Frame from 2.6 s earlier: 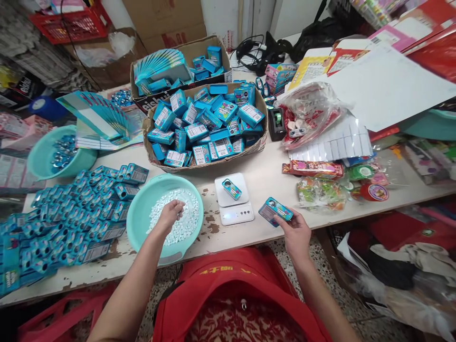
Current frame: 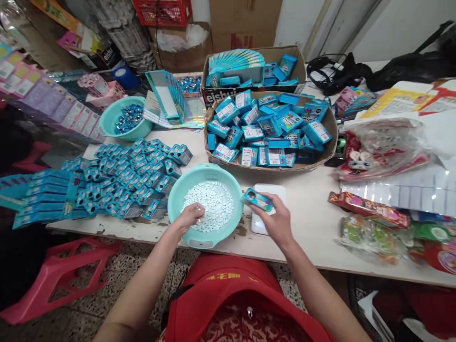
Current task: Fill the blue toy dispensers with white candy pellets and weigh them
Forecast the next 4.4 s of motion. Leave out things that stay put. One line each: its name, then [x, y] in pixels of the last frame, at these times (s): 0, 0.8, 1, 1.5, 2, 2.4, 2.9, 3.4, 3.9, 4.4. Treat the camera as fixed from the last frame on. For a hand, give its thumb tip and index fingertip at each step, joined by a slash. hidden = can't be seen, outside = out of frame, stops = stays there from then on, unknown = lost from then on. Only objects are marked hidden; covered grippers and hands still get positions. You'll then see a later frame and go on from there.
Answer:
blue toy dispenser: [258, 199] [213, 206] [210, 206] [141, 229] [137, 216] stops
blue toy dispenser: hidden hidden hidden hidden hidden hidden hidden [317, 128] [221, 201] [214, 203]
left hand: [207, 210]/[203, 210] [199, 204]/[203, 206] [197, 208]/[208, 199] [139, 230]/[133, 228] [199, 197]/[200, 191] [224, 217]/[214, 212] [225, 197]/[225, 199] [208, 188]/[210, 192] [194, 177]/[197, 181] [193, 177]/[194, 185]
right hand: [255, 205]/[261, 195] [208, 210]/[211, 200] [201, 210]/[206, 201] [239, 207]/[254, 203] [238, 203]/[242, 202] [238, 200]/[240, 198] [282, 158]/[288, 151] [305, 139]/[312, 127] [217, 205]/[218, 195] [207, 207]/[209, 196]

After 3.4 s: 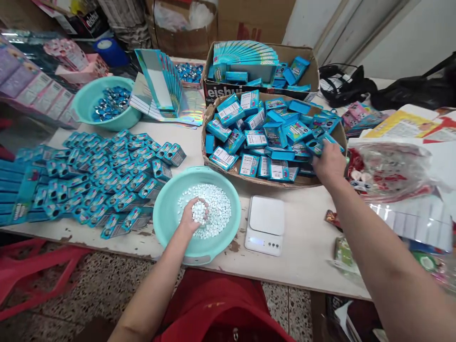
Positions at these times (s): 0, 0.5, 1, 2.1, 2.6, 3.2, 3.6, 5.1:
blue toy dispenser: [328, 144] [217, 220] [210, 221] [213, 218] [212, 220] [230, 227] [209, 224] [217, 224]
left hand: [201, 198]/[203, 202] [187, 191]/[191, 196] [186, 191]/[186, 200] [197, 190]/[199, 197] [191, 188]/[196, 193] [216, 222]/[218, 219] [188, 205]/[188, 206] [204, 193]/[204, 200]
right hand: [312, 154]/[321, 142] [212, 224]/[214, 212] [199, 225]/[203, 213] [207, 223]/[211, 211] [209, 227]/[213, 214] [228, 236]/[235, 223] [207, 231]/[210, 219] [212, 228]/[216, 216]

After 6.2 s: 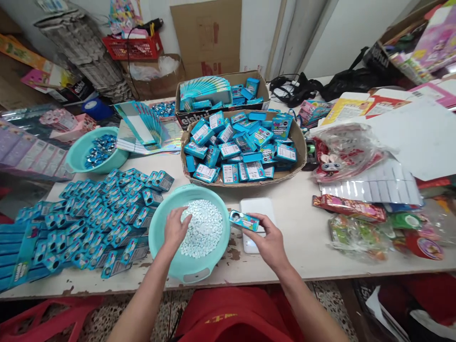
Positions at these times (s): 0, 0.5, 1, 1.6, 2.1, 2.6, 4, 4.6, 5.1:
blue toy dispenser: [244, 221] [261, 208] [261, 210] stops
blue toy dispenser: [206, 173] [203, 169] [200, 165] [224, 238] [223, 237] [222, 234] [197, 239] [201, 240] [200, 234]
right hand: [244, 226]/[247, 214] [264, 214]/[267, 204] [260, 218]/[265, 203] [226, 236]/[229, 226] [226, 235]/[228, 228] [223, 235]/[229, 228] [196, 242]/[200, 231] [199, 243]/[202, 232] [202, 239]/[207, 226]

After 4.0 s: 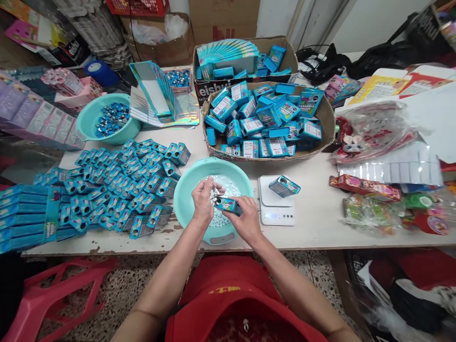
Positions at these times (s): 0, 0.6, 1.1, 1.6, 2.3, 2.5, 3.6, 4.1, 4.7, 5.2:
blue toy dispenser: [284, 186] [284, 186] [284, 186] [284, 186] [284, 186] [284, 186] [284, 186] [284, 186] [286, 184] [192, 152]
blue toy dispenser: [227, 204] [231, 206] [230, 200] [240, 185] [227, 203] [223, 208] [221, 205] [234, 213] [298, 214] [283, 192]
left hand: [212, 176]/[214, 185] [215, 176]/[219, 183] [204, 171]/[209, 174] unknown
right hand: [224, 209]/[227, 199] [226, 210]/[230, 199] [230, 205]/[234, 194] [238, 189]/[245, 182] [227, 206]/[230, 198] [220, 210]/[222, 202] [218, 210]/[222, 199] [235, 220]/[241, 207] [304, 219]/[308, 211] [287, 194]/[294, 187]

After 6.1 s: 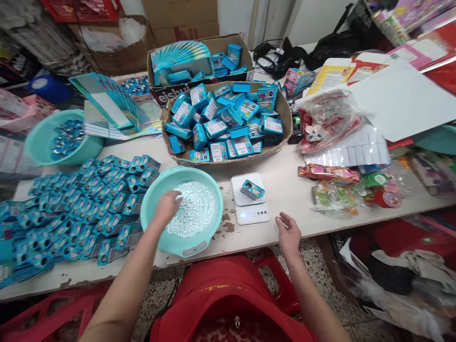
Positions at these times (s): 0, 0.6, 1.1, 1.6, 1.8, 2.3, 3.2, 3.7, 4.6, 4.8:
blue toy dispenser: [252, 190] [251, 189] [203, 215] [203, 209] [230, 200] [252, 188] [252, 188] [252, 188] [231, 198] [236, 195]
left hand: [179, 195]/[180, 193] [191, 213]/[191, 215] [171, 193]/[181, 209] [166, 185]/[178, 199] [177, 193]/[187, 201] [188, 209]/[186, 204] [197, 209]/[196, 205] [198, 230]/[197, 228] [211, 176]/[221, 183] [217, 174]/[226, 176]
right hand: [278, 216]/[281, 213] [245, 191]/[251, 183] [195, 219]/[196, 208] [199, 215]/[202, 203] [224, 205]/[229, 194] [262, 193]/[268, 183] [288, 230]/[289, 226] [285, 223]/[285, 220] [229, 203]/[229, 192] [236, 200]/[238, 189]

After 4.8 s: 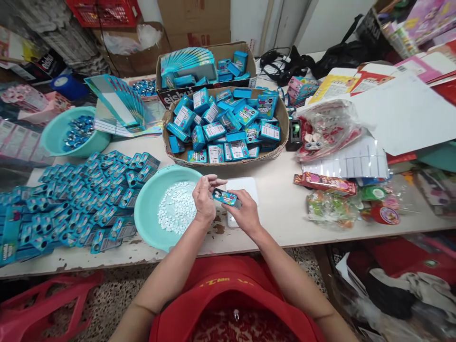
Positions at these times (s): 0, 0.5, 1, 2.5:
blue toy dispenser: [226, 198] [247, 193] [247, 193] [198, 220]
left hand: [204, 176]/[214, 178] [189, 191]/[189, 191] [197, 191]/[194, 192] [167, 219]/[171, 219]
right hand: [224, 202]/[226, 192] [259, 203]/[265, 192] [275, 232]/[275, 230] [184, 230]/[191, 218]

